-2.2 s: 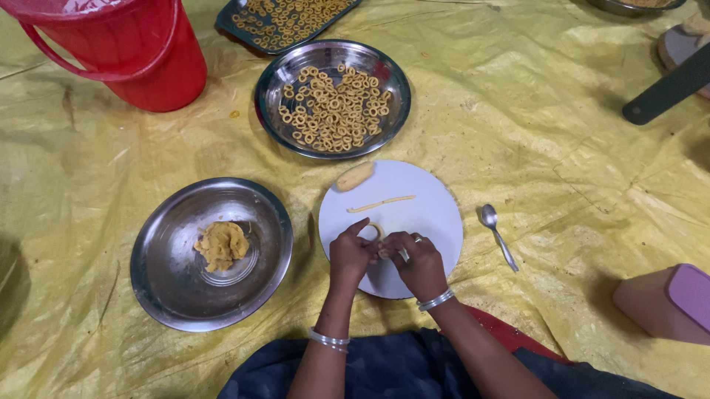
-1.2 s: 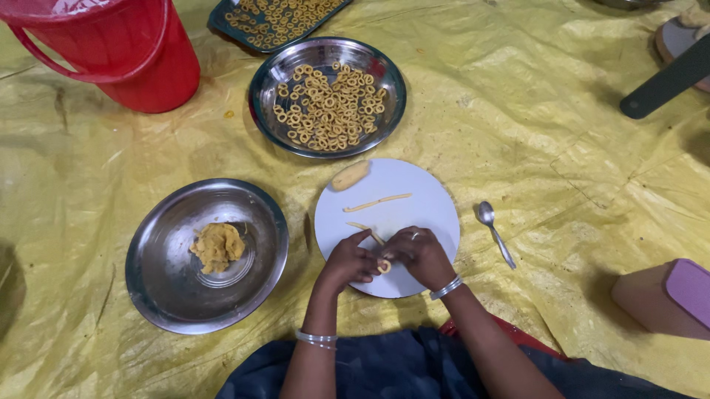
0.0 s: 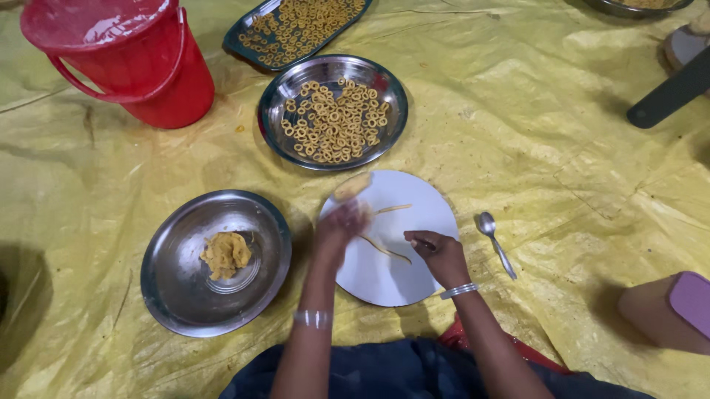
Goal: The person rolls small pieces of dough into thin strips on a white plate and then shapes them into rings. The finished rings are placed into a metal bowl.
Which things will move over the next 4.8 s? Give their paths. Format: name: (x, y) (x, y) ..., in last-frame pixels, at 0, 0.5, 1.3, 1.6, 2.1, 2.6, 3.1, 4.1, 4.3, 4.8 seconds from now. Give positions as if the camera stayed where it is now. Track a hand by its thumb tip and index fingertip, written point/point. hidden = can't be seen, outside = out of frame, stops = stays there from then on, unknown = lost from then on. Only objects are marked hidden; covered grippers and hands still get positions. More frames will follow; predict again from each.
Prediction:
left hand: (357, 217)/(356, 204) (364, 262)/(367, 248) (377, 258)/(387, 252) (353, 252)/(341, 241) (361, 250)/(363, 243) (333, 255)/(325, 250) (340, 272)/(327, 262) stops
right hand: (412, 243)/(409, 235) (425, 257)/(402, 250) (391, 261)/(388, 254) (411, 245)/(410, 230) (426, 245)/(423, 236) (366, 299)/(375, 254) (355, 309)/(373, 261) (345, 275)/(354, 236) (359, 308)/(366, 262) (364, 282)/(378, 239)

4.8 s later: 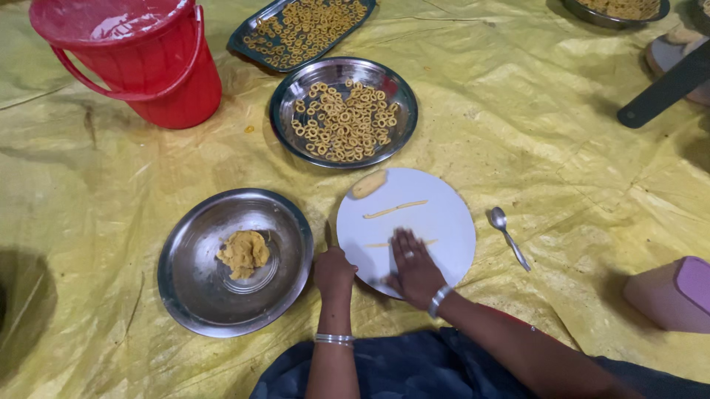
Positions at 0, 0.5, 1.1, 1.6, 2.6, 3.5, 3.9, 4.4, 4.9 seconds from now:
thin yellow dough strip: (399, 244) (395, 234) (402, 231) (406, 244) (407, 255) (410, 241) (405, 260) (406, 244) (409, 246)
right hand: (383, 278)/(396, 235) (388, 258)/(401, 218) (403, 253)/(416, 216) (414, 279)/(423, 239) (373, 297)/(382, 255) (367, 267)/(374, 230) (389, 311)/(393, 264) (410, 289)/(423, 242) (423, 286)/(439, 245)

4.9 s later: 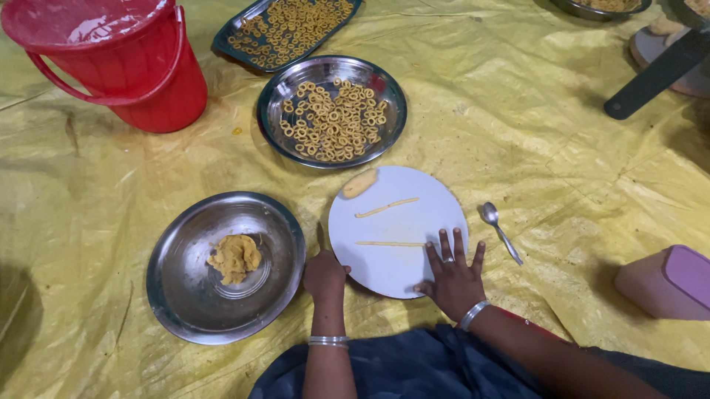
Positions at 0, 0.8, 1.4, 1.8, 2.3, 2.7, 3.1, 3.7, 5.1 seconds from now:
right hand: (415, 284)/(431, 242) (411, 271)/(423, 232) (418, 268)/(433, 231) (413, 257)/(427, 223) (389, 273)/(405, 233) (385, 301)/(399, 252) (378, 279)/(390, 236) (368, 289)/(375, 244) (368, 261)/(361, 250)

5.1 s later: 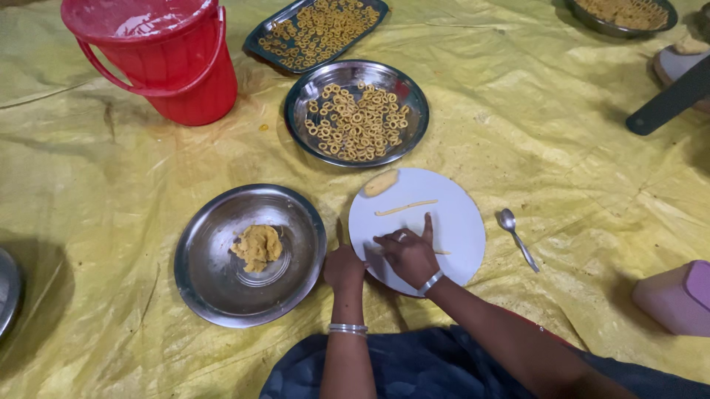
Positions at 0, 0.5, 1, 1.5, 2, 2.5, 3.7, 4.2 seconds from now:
thin yellow dough strip: (410, 246) (398, 218) (409, 237) (407, 232) (408, 234) (399, 238) (410, 239) (414, 240)
small dough ring: hidden hidden hidden (413, 251) (414, 256) (412, 256) (411, 266) (412, 257)
left hand: (368, 264)/(351, 257) (365, 254)/(358, 256) (412, 243)/(411, 240) (406, 242)/(403, 230) (409, 250)/(405, 235) (409, 256)/(404, 242) (410, 262)/(397, 244) (413, 258)/(406, 243)
right hand: (384, 254)/(378, 243) (405, 219)/(407, 212) (435, 243)/(435, 234) (418, 250)/(418, 245) (419, 256)/(417, 247) (417, 256)/(420, 243) (428, 249)/(425, 245) (430, 249)/(430, 240)

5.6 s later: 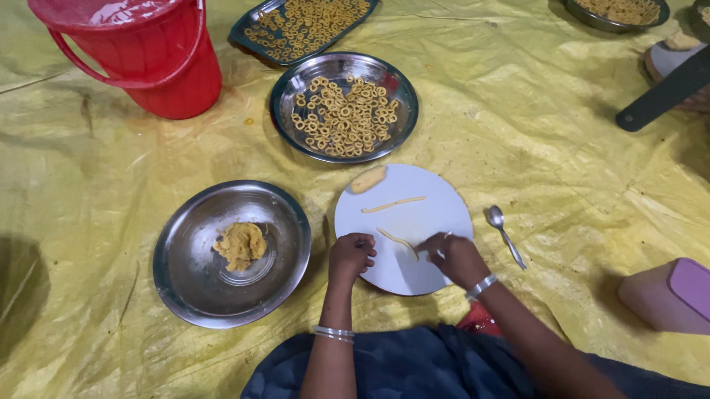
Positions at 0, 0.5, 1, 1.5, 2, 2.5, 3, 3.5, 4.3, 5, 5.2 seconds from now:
thin yellow dough strip: (399, 242) (397, 239) (396, 243) (388, 240) (388, 247) (387, 235) (398, 238) (397, 247) (415, 245) stops
left hand: (372, 243)/(374, 242) (383, 251)/(384, 258) (384, 239)/(386, 235) (384, 237)/(386, 231) (388, 242)/(383, 234) (387, 244)/(385, 228) (388, 242)/(385, 229) (389, 252)/(377, 231) (396, 255)/(389, 235) (396, 244)/(399, 242) (393, 246)/(394, 238)
right hand: (429, 259)/(418, 248) (418, 259)/(412, 258) (416, 240)/(412, 235) (402, 245)/(398, 238) (401, 249)/(398, 243) (401, 245)/(402, 239) (399, 246)/(401, 234) (400, 248)/(398, 239) (422, 245)/(417, 241) (412, 245)/(407, 239) (410, 246)/(405, 240)

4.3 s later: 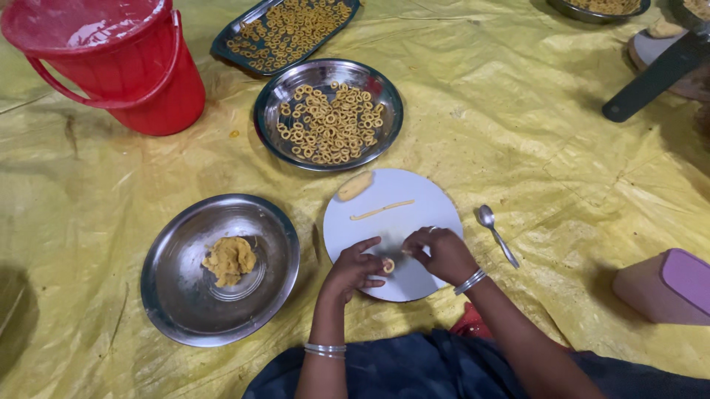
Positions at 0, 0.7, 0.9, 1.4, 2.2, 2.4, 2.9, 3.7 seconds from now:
left hand: (386, 263)/(379, 242) (386, 252)/(389, 249) (383, 253)/(384, 246) (356, 244)/(360, 232) (351, 239)/(355, 229) (350, 237)/(352, 226) (362, 246)/(366, 233) outside
right hand: (412, 252)/(406, 248) (403, 251)/(398, 245) (401, 252)/(396, 246) (402, 260)/(399, 254) (381, 179)/(378, 166) (388, 118)/(384, 107) (660, 274)/(659, 260) outside

